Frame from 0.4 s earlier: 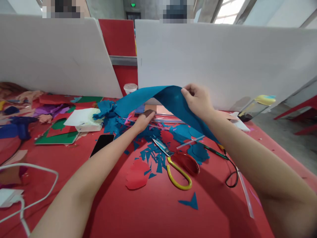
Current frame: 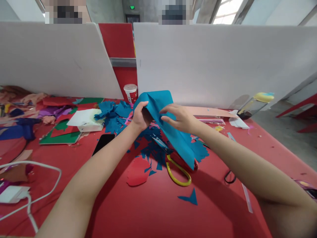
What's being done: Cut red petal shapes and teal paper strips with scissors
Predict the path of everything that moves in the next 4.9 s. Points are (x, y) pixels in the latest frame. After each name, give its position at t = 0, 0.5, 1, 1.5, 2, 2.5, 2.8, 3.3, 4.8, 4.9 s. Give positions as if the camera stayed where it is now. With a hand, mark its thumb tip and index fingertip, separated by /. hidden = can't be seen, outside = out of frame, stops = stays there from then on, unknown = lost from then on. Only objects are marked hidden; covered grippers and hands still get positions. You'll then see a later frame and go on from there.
large teal paper sheet: (166, 122) (162, 134) (165, 136) (156, 133) (152, 139) (154, 138) (150, 119) (150, 153) (143, 144) (143, 143)
right hand: (162, 116)/(160, 114) (168, 115)/(166, 111) (171, 114)/(172, 98) (169, 119)/(165, 103) (170, 126)/(164, 117) (172, 125)/(167, 115) (183, 115)/(177, 98) (168, 131)/(163, 120) (176, 140)/(165, 134) (180, 138)/(171, 130)

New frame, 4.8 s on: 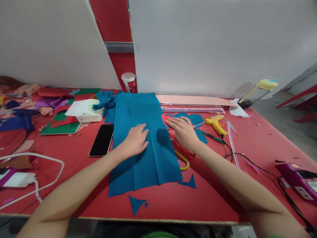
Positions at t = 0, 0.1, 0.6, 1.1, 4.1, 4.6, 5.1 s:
large teal paper sheet: (143, 132) (142, 132) (139, 132) (138, 126) (142, 134) stops
scissors with yellow and red handles: (180, 155) (180, 155) (174, 149) (174, 150) (199, 229) (193, 223) (186, 216)
left hand: (147, 142)/(148, 131) (159, 163)/(162, 144) (155, 174)/(170, 158) (152, 147)/(161, 139) (152, 182)/(160, 169) (152, 185)/(161, 171) (156, 184)/(161, 170)
right hand: (175, 128)/(164, 123) (179, 126)/(171, 119) (178, 151)/(174, 144) (180, 152)/(178, 146) outside unknown

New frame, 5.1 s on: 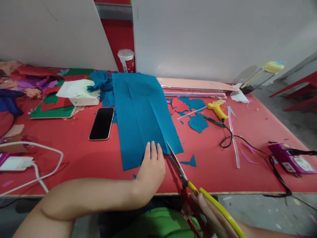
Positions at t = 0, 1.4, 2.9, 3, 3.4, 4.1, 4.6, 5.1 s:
scissors with yellow and red handles: (191, 188) (186, 186) (193, 182) (193, 181) (189, 174) (186, 175) (184, 176) (186, 174)
right hand: (194, 191)/(185, 216) (186, 181)/(181, 210) (198, 180)/(191, 201) (199, 179)/(190, 198) (191, 167)/(184, 199) (183, 169)/(182, 199) (180, 172)/(181, 201) unknown

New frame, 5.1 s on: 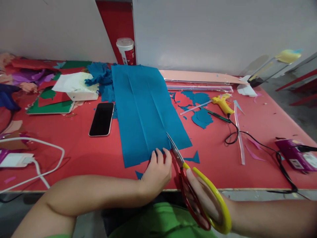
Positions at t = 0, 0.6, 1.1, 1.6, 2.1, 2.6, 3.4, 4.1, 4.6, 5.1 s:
scissors with yellow and red handles: (190, 171) (193, 167) (188, 156) (183, 152) (183, 153) (186, 154) (189, 147) (183, 143) (179, 145) (178, 146)
left hand: (166, 165)/(168, 154) (159, 159)/(163, 149) (159, 159)/(163, 148) (162, 159)/(165, 149) (159, 159)/(163, 149) (159, 159)/(161, 148) (158, 158)/(162, 147) (160, 159)/(165, 149) stops

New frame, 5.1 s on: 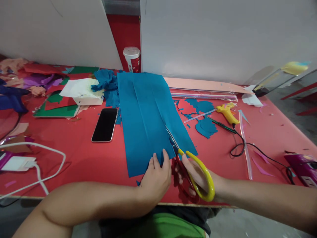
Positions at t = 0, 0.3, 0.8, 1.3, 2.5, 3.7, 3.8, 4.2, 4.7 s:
scissors with yellow and red handles: (182, 157) (184, 158) (186, 150) (185, 148) (182, 149) (179, 141) stops
right hand: (180, 152)/(178, 175) (187, 152)/(179, 173) (189, 141)/(179, 162) (182, 141)/(183, 163) (181, 142)/(177, 162) (175, 133)/(174, 149) (174, 133)/(173, 149) (174, 133)/(176, 151) (177, 131)/(177, 152)

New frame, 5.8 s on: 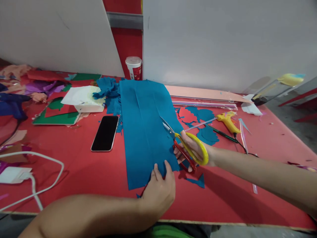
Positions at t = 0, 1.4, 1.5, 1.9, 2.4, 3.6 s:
scissors with yellow and red handles: (180, 141) (179, 143) (181, 142) (184, 138) (180, 135) (178, 136)
right hand: (180, 131)/(176, 154) (175, 136)/(180, 154) (177, 135)/(182, 153) (182, 131)/(182, 151) (179, 125)/(176, 148) (174, 129)/(179, 146)

